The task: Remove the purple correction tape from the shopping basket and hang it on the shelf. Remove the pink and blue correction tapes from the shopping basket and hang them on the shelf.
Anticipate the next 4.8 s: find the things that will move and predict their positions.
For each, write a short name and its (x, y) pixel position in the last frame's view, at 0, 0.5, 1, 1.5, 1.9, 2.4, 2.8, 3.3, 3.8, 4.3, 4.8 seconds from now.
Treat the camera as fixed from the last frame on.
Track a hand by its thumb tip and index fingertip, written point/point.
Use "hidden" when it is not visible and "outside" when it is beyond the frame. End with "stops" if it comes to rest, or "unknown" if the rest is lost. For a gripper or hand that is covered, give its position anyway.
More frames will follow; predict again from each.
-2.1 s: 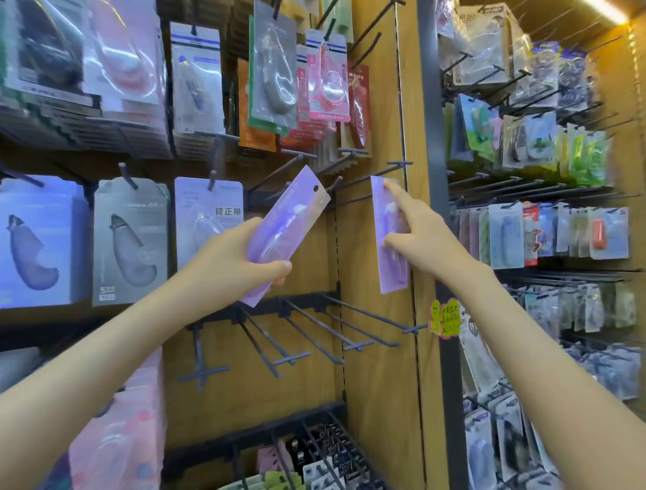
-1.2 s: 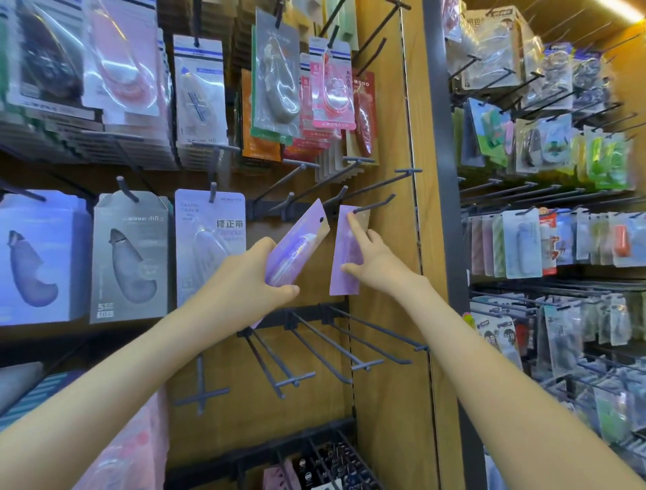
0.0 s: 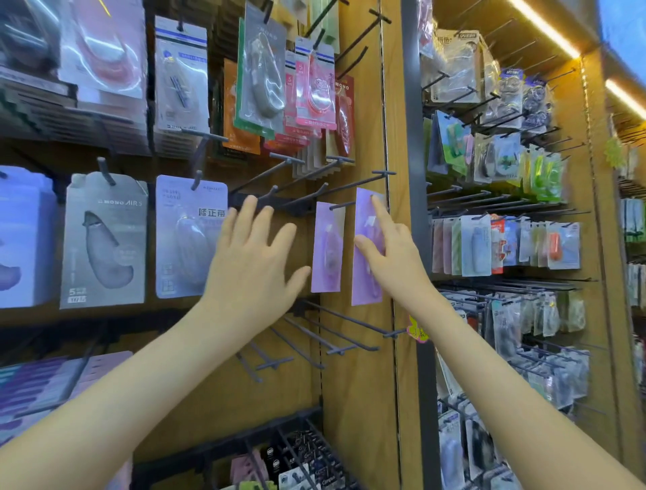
slim purple correction tape pack: (368, 245) (371, 243) (365, 237) (360, 248) (331, 246) stops
left hand: (299, 270)/(279, 234) (217, 263)/(215, 222) (208, 269)/(206, 228) (223, 257)/(218, 211) (254, 263)/(246, 218) outside/(542, 487) outside unknown
right hand: (359, 231)/(375, 191) (363, 228)/(371, 190) (360, 221)/(369, 183) (348, 235)/(350, 197) (326, 257)/(334, 216) outside/(547, 474) outside unknown

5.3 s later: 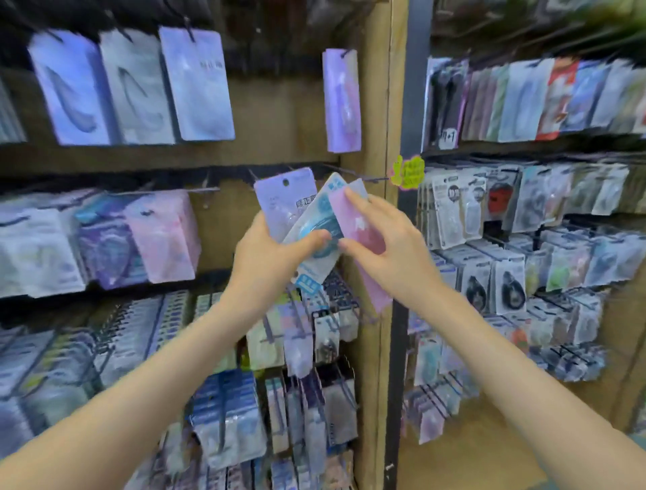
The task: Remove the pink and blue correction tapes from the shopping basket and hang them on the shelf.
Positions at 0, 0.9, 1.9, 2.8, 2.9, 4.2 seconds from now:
slim pink correction tape pack: (361, 242) (324, 88) (292, 106) stops
blue Campus correction tape pack: (321, 232) (204, 94) (142, 119) outside outside outside
wide lavender correction tape pack: (288, 205) (160, 67) (86, 98) outside outside outside
left hand: (327, 233)/(303, 210) (206, 94)/(187, 72) (140, 120)/(128, 106) outside outside outside
right hand: (340, 243)/(349, 192) (307, 68)/(324, 25) (146, 110)/(178, 62) outside outside outside

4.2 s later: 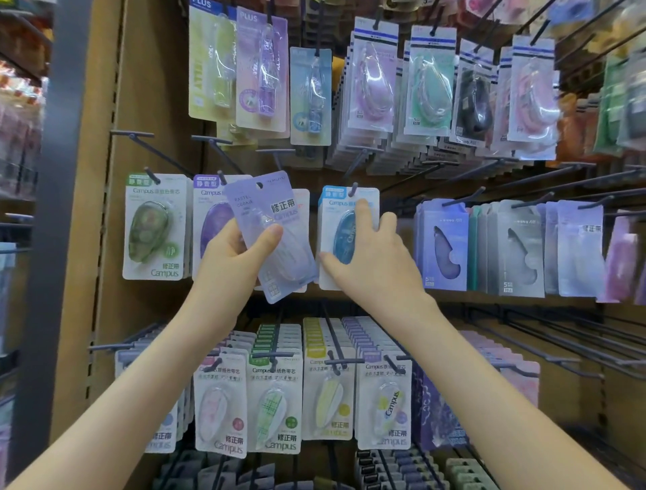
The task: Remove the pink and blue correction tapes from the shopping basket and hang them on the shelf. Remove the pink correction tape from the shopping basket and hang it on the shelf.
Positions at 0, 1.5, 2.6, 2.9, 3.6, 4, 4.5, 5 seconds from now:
wide lavender correction tape pack: (272, 235) (635, 247) (601, 247) (570, 248) (566, 242) stops
left hand: (275, 222)/(278, 205) (578, 261)/(562, 218) (532, 259)/(524, 215) (516, 266)/(516, 223) outside outside unknown
right hand: (321, 248)/(358, 196) (618, 257)/(636, 205) (599, 243)/(597, 203) (551, 262)/(574, 207) outside outside unknown

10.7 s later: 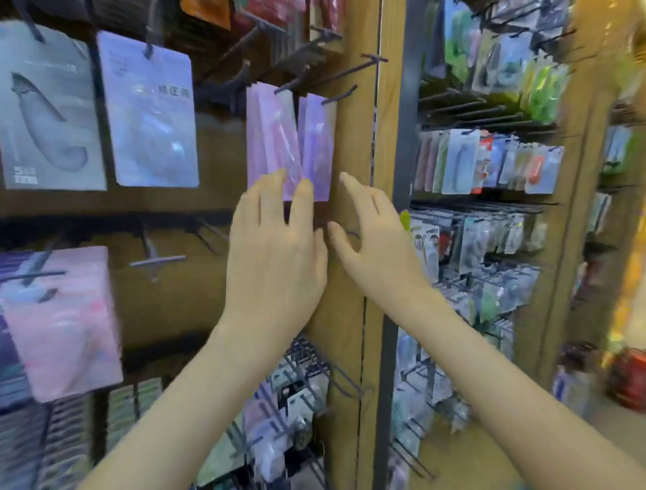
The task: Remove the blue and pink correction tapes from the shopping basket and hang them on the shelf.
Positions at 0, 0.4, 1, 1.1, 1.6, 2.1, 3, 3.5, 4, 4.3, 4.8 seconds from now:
left hand: (311, 232)/(298, 186) outside/(509, 463) outside outside outside outside outside outside outside outside unknown
right hand: (332, 221)/(343, 171) (522, 489)/(499, 453) outside outside outside outside outside outside outside/(152, 314) outside unknown

